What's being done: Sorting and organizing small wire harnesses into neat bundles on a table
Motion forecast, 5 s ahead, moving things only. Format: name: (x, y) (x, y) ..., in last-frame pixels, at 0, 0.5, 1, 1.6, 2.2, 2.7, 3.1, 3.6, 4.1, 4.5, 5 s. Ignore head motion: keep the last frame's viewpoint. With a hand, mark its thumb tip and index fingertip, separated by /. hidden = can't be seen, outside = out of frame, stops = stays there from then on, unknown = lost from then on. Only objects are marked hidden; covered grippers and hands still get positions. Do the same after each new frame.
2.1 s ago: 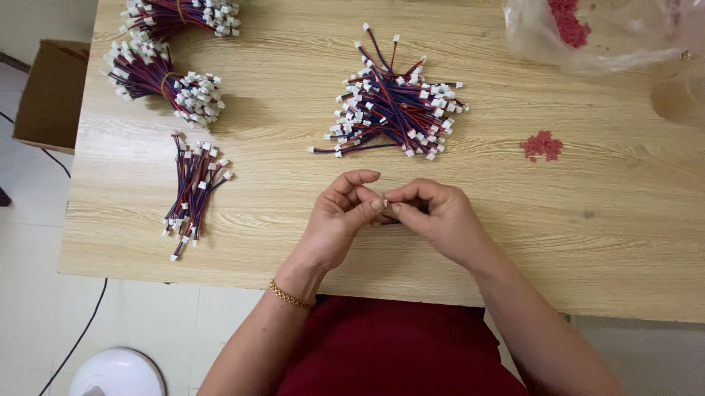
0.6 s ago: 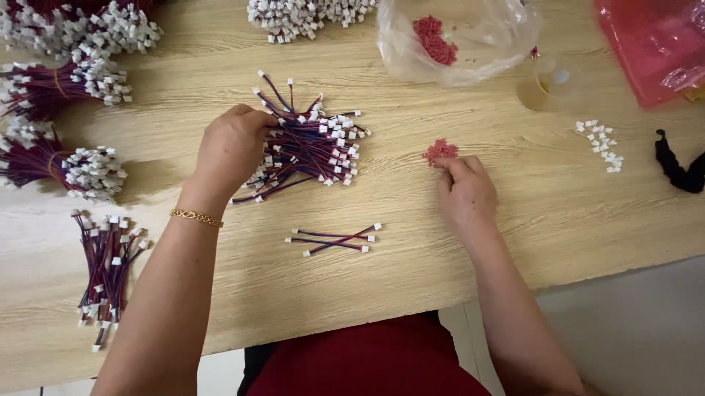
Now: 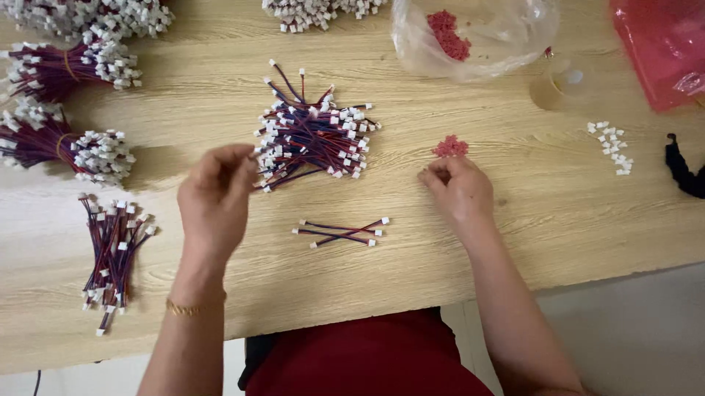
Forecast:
red and blue wire harness: (284, 152) (324, 203) (324, 217) (319, 227) (316, 230) (323, 232) (343, 213) stops
red and blue wire harness: hidden hidden hidden hidden hidden hidden hidden (314, 119) (306, 201) (311, 221) (328, 216)
left hand: (249, 163)/(246, 151) (282, 221)/(284, 209) (293, 223)/(297, 215) (304, 229)/(296, 213) (307, 233)/(299, 213) (314, 237)/(311, 219) (284, 114)/(300, 105) (277, 125)/(282, 108) (272, 205)/(264, 190) (269, 223)/(268, 211) (286, 223)/(285, 213)
right hand: (424, 176)/(430, 171) (411, 173)/(415, 174) (316, 236)/(309, 223) (308, 232)/(301, 226) (307, 237)/(305, 231) (321, 239)/(312, 233) (385, 192)/(378, 186) (453, 179)/(444, 174) (436, 190)/(439, 183) (445, 174)/(450, 175) (396, 204)/(397, 188)

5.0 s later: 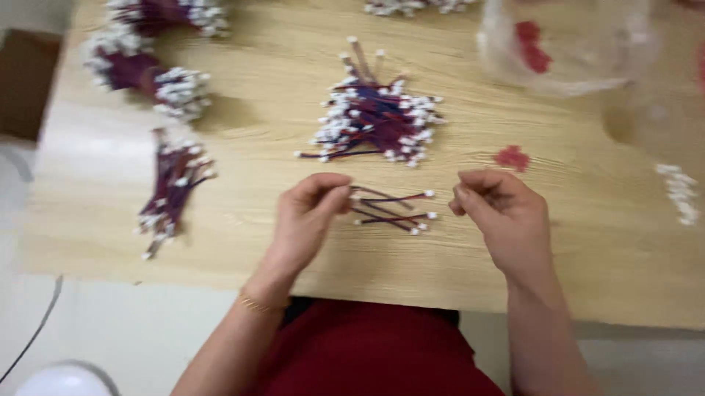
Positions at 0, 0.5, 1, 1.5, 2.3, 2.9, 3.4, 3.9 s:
red and blue wire harness: (381, 195) (368, 211) (370, 230) (378, 233) (447, 209) (439, 194) (400, 218) (400, 218)
left hand: (345, 190)/(345, 181) (355, 215)/(352, 196) (362, 237)/(357, 213) (375, 239)/(370, 215) (327, 166)/(320, 146) (330, 156)/(327, 146) (332, 155)/(327, 140) (332, 150)/(331, 141)
right hand: (460, 194)/(464, 179) (370, 222)/(365, 213) (369, 247)/(369, 239) (385, 247)/(381, 236) (489, 175)/(499, 171) (466, 200)/(466, 200) (491, 170)/(502, 166) (486, 178)/(492, 178)

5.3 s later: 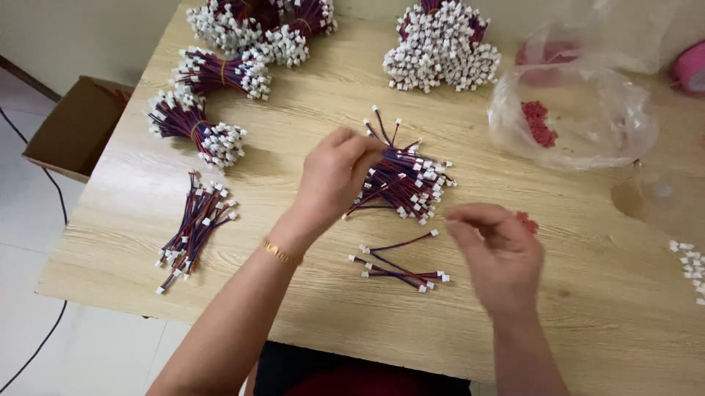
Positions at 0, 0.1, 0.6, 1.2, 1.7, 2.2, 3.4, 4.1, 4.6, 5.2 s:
red and blue wire harness: (399, 157) (403, 193) (380, 236) (376, 243) (377, 249) (379, 257) (390, 255) (390, 255) (390, 255) hidden
red and blue wire harness: hidden hidden hidden hidden (371, 198) (371, 198) (366, 204) (370, 202) (382, 223) (397, 234)
left hand: (381, 153)/(383, 150) (380, 184)/(379, 174) (365, 234)/(363, 215) (364, 236)/(362, 218) (368, 242)/(366, 220) (371, 255)/(370, 235) (352, 234)/(343, 213) (339, 217)/(339, 209) (356, 224)/(356, 220) (364, 236)/(359, 221)
right hand: (447, 226)/(459, 215) (419, 221)/(426, 211) (369, 241)/(368, 231) (370, 247)/(366, 235) (376, 254)/(369, 241) (374, 260)/(366, 249) (504, 236)/(497, 226) (503, 224)/(507, 227) (405, 244)/(407, 224) (370, 237)/(370, 233)

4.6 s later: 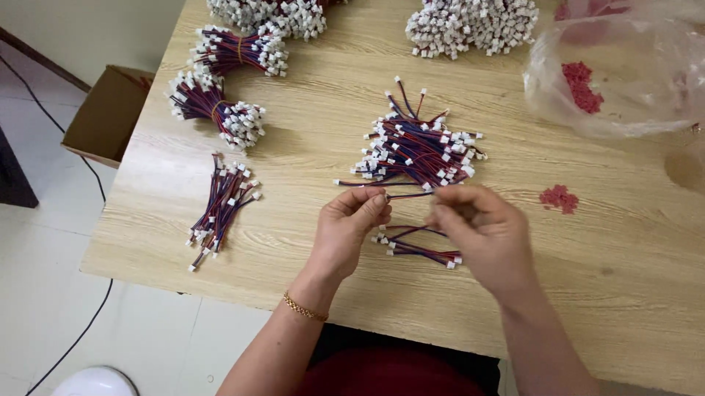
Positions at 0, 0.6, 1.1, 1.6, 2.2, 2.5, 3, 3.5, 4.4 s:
red and blue wire harness: (411, 196) (427, 207) (408, 215) (405, 217) (419, 232) stops
red and blue wire harness: hidden hidden hidden hidden hidden (413, 131) (411, 130) (411, 129) (407, 101)
left hand: (383, 198)/(383, 194) (391, 209)/(386, 195) (398, 213)/(394, 198) (399, 218)/(398, 204) (393, 117)/(390, 107) (391, 129)/(388, 124) (386, 126)/(383, 125) (382, 124)/(380, 125) (381, 99)/(376, 88)
right hand: (436, 216)/(438, 196) (399, 210)/(399, 205) (402, 216)/(402, 209) (409, 222)/(402, 213) (478, 218)/(472, 206) (571, 208)/(566, 194) (551, 212)/(553, 208) (562, 218)/(562, 214) (561, 219)/(566, 223)

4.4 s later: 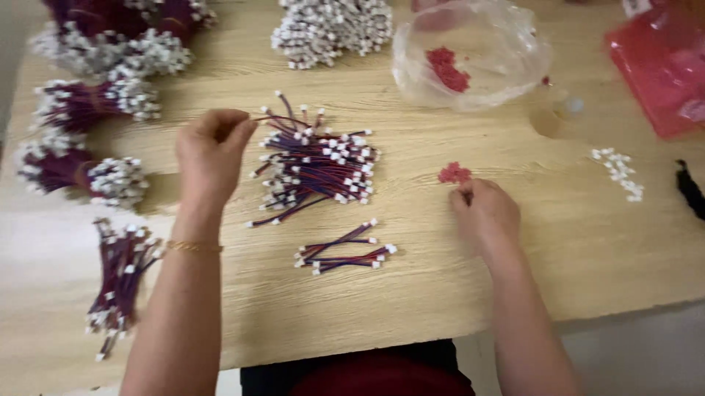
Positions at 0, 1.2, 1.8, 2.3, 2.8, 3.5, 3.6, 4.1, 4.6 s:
red and blue wire harness: (284, 119) (336, 201) (321, 230) (321, 237) (322, 250) (334, 242) stops
left hand: (254, 124)/(245, 114) (294, 227)/(291, 213) (306, 235)/(301, 223) (312, 238)/(305, 226) (311, 255)/(306, 241) (288, 254)/(289, 246) (284, 253)/(285, 244) (281, 252)/(283, 242) (277, 247)/(278, 238)
right hand: (456, 193)/(462, 195) (291, 232)/(289, 226) (304, 242)/(303, 237) (310, 249)/(306, 239) (320, 253)/(313, 251) (446, 190)/(434, 177) (447, 189)/(441, 180) (436, 199)/(429, 190) (427, 187)/(429, 181)

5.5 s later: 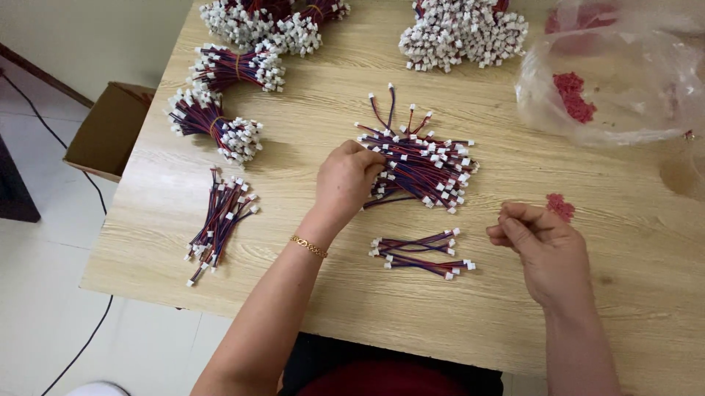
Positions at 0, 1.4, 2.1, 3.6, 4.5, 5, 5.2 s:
red and blue wire harness: (405, 168) (409, 212) (406, 225) (417, 243) (417, 243) hidden hidden
red and blue wire harness: hidden hidden hidden (412, 166) (406, 165) (429, 204) (410, 214)
left hand: (381, 164)/(382, 160) (393, 214)/(392, 201) (393, 222)/(388, 201) (385, 163)/(386, 156) (370, 158)/(374, 147) (389, 211)/(389, 199) (392, 214)/(394, 205)
right hand: (506, 223)/(508, 210) (407, 219)/(402, 210) (400, 232)/(400, 224) (518, 228)/(523, 229) (470, 232)/(469, 219) (417, 219)/(415, 212) (407, 217)/(406, 213)

